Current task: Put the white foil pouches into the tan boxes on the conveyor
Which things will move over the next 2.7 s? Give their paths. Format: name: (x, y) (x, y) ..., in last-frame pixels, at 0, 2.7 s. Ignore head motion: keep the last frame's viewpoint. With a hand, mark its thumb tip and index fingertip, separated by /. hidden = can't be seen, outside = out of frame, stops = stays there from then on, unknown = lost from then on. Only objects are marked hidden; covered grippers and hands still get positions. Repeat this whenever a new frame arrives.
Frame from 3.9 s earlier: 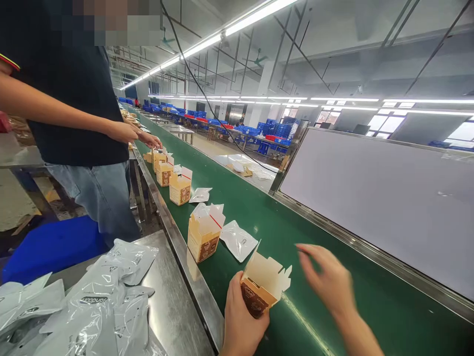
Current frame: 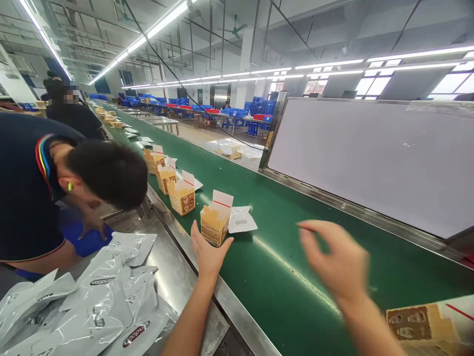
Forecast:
tan carton with open flaps: (182, 195) (217, 218)
white foil pouch: (196, 184) (224, 194)
left hand: (227, 236)/(195, 222) (217, 235)/(200, 223)
right hand: (280, 229)/(276, 215) (233, 200)/(235, 197)

